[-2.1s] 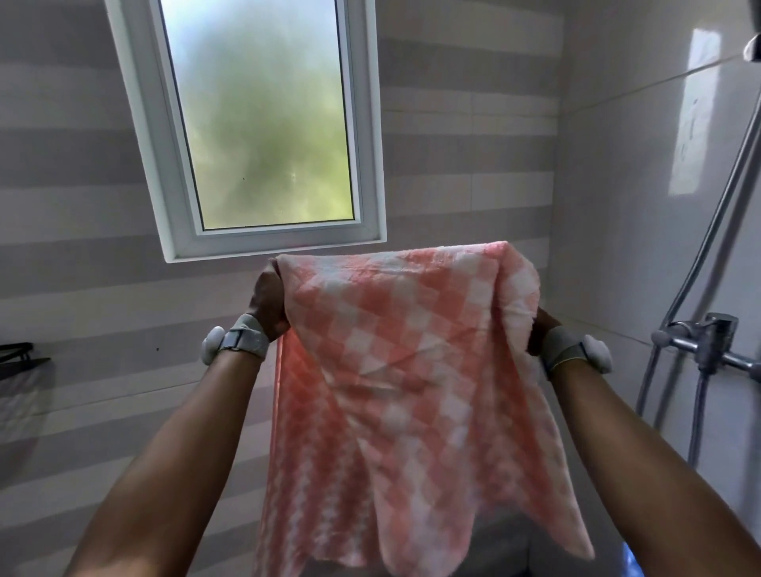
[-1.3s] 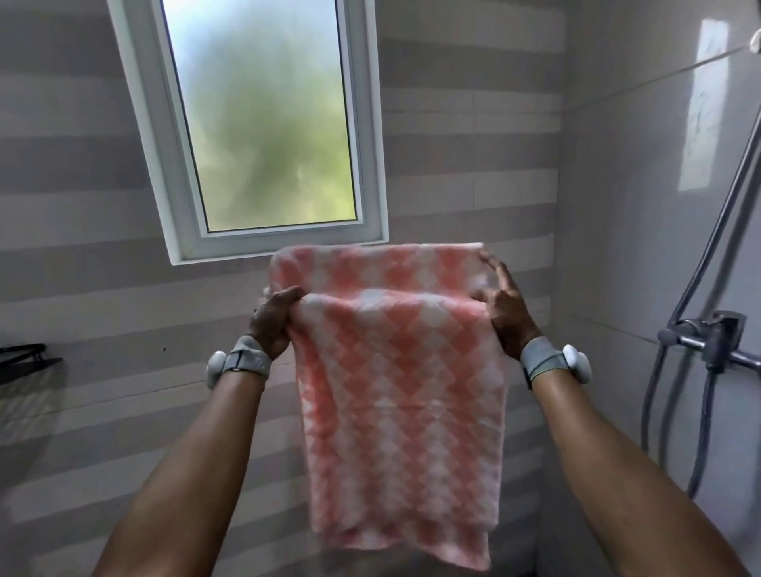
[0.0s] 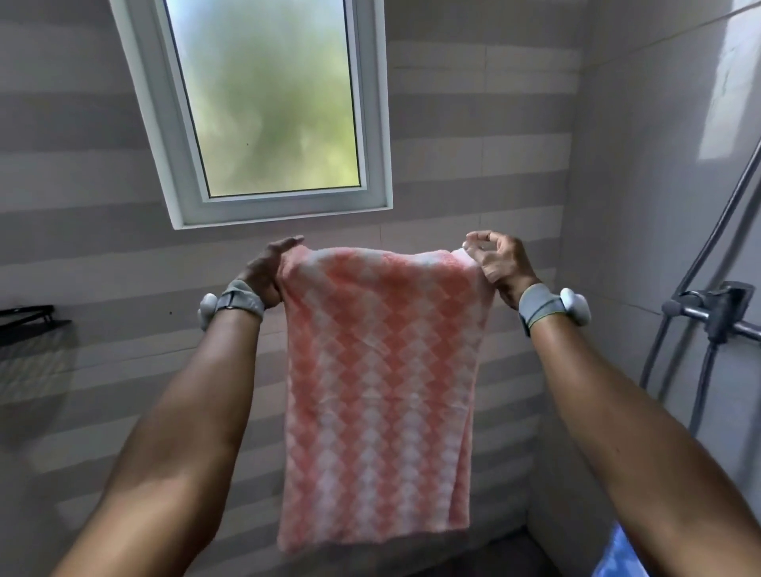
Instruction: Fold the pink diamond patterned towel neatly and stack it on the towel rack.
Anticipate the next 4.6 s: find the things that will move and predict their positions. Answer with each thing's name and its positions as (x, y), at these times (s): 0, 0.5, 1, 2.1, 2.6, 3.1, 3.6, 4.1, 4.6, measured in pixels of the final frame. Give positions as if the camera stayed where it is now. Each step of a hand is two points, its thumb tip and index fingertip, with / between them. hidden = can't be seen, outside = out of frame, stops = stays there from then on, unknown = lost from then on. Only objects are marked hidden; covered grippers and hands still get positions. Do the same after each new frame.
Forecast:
pink diamond patterned towel: (380, 387) (387, 377) (380, 385) (380, 387) (391, 408) (382, 408) (381, 391) (396, 328) (439, 395)
left hand: (307, 246)/(309, 254) (303, 250)/(299, 248) (302, 277)/(293, 266) (289, 282)/(273, 282) (290, 313)/(290, 303) (289, 308)/(283, 306) (295, 286)/(299, 278) (304, 243)/(291, 204) (341, 309)/(343, 303)
right hand: (467, 245)/(467, 239) (471, 237)/(470, 237) (448, 280)/(450, 260) (462, 264)/(462, 263) (465, 265)/(463, 260) (468, 284)/(467, 277) (480, 290)/(473, 271) (467, 258)/(477, 234) (512, 298)/(502, 293)

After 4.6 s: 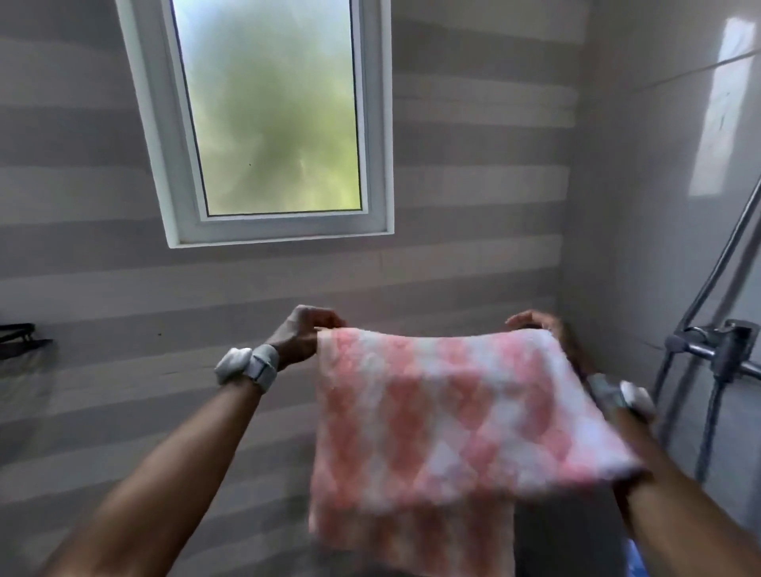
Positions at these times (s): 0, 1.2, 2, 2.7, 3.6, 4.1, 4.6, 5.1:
pink diamond patterned towel: (442, 434) (414, 375) (409, 364) (392, 389) (396, 392) (386, 382) (380, 372) (385, 394)
left hand: (341, 339)/(343, 332) (318, 303)/(321, 292) (300, 292)/(317, 282) (299, 299)/(303, 292) (288, 307)/(300, 293) (284, 302)/(283, 299) (286, 288)/(286, 306) (298, 275)/(315, 304)
right hand: (518, 331)/(508, 326) (528, 305)/(505, 291) (522, 286)/(506, 274) (525, 313)/(503, 305) (516, 313)/(486, 308) (503, 311)/(492, 313) (497, 299)/(499, 298) (507, 288)/(490, 299)

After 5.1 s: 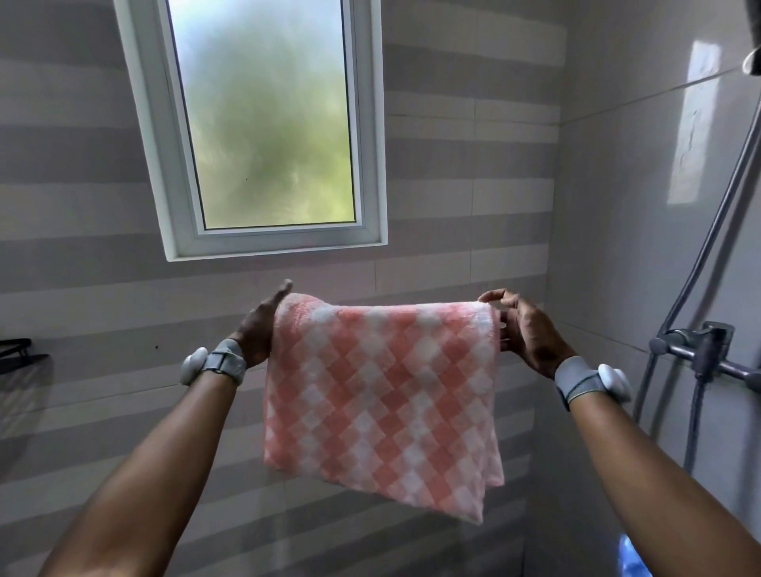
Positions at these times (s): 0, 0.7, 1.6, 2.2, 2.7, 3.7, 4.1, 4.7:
pink diamond patterned towel: (383, 400) (383, 392) (366, 418) (370, 421) (379, 411) (374, 410) (379, 406) (402, 383)
left hand: (297, 285)/(313, 313) (293, 303)/(301, 314) (301, 319)/(311, 320) (287, 316)/(300, 328) (301, 323)/(296, 331) (293, 358)/(279, 353) (295, 349)/(280, 346) (323, 353)/(325, 336)
right hand: (497, 296)/(481, 306) (473, 319)/(494, 337) (463, 373)/(489, 383) (474, 343)/(482, 357) (464, 326)/(479, 327) (456, 342)/(460, 325) (465, 320)/(466, 324) (461, 341)/(461, 311)

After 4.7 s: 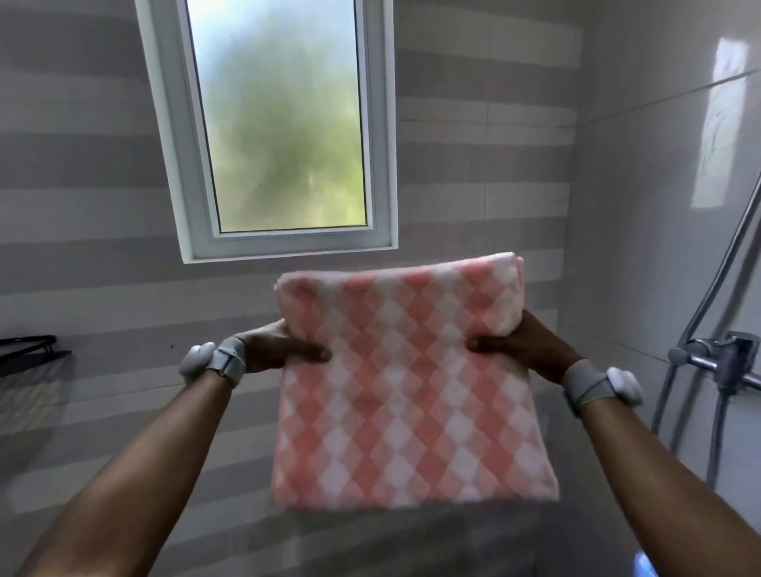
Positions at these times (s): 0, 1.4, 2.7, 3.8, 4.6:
pink diamond patterned towel: (408, 387) (398, 350) (406, 365) (212, 162) hidden
left hand: (330, 354)/(333, 338) (298, 329)/(305, 298) (299, 327)/(309, 323) (18, 152)/outside unknown
right hand: (468, 346)/(469, 316) (512, 277)/(499, 293) (505, 326)/(495, 329) (317, 198)/(334, 192) unknown

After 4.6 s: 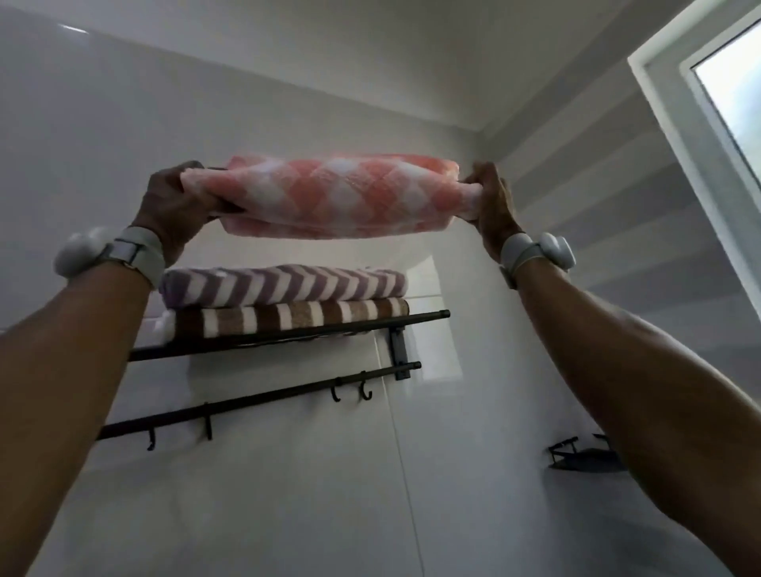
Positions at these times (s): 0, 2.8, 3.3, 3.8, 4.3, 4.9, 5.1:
pink diamond patterned towel: (337, 196) (307, 272) (274, 265) (274, 265) (274, 265) hidden hidden
left hand: (245, 210)/(227, 197) (292, 250)/(272, 264) (313, 225)/(299, 245) (381, 233)/(384, 243) (488, 238)/(495, 247) (720, 229)/(726, 232) outside
right hand: (466, 173)/(456, 199) (331, 240)/(343, 250) (359, 227)/(373, 255) (403, 228)/(422, 248) (514, 219)/(524, 233) outside outside

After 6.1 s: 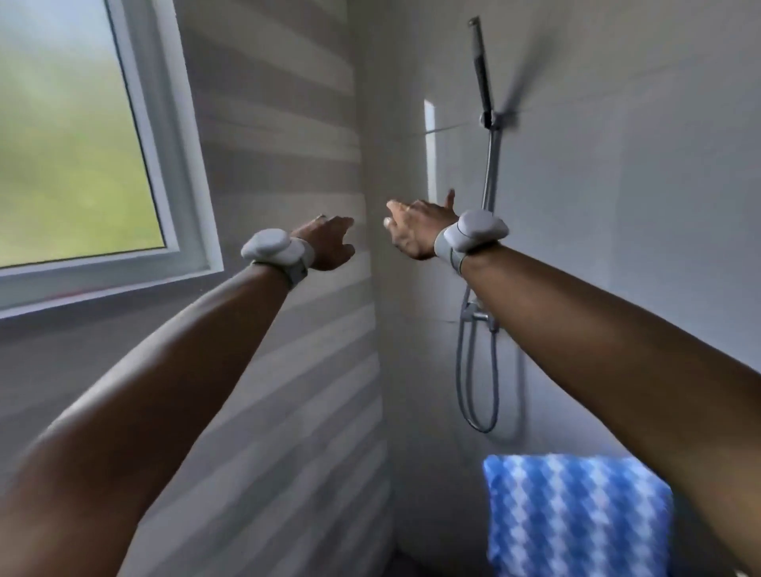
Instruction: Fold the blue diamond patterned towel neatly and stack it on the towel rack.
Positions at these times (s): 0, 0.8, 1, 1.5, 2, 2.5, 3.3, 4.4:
blue diamond patterned towel: (578, 521) (578, 521) (578, 509) (570, 507) (578, 499) (585, 499) (592, 508) (648, 458)
left hand: (347, 241)/(344, 214) (489, 433)/(488, 425) (505, 443)/(491, 439) (515, 446)/(491, 461) (507, 447)/(492, 429) (494, 436)/(488, 424) (512, 433)/(492, 437) (405, 340)/(396, 341)
right hand: (388, 216)/(397, 220) (621, 429)/(623, 426) (629, 442)/(639, 445) (608, 460)/(633, 458) (619, 441)/(618, 428) (648, 453)/(648, 448) (660, 466)/(662, 459) (604, 348)/(619, 344)

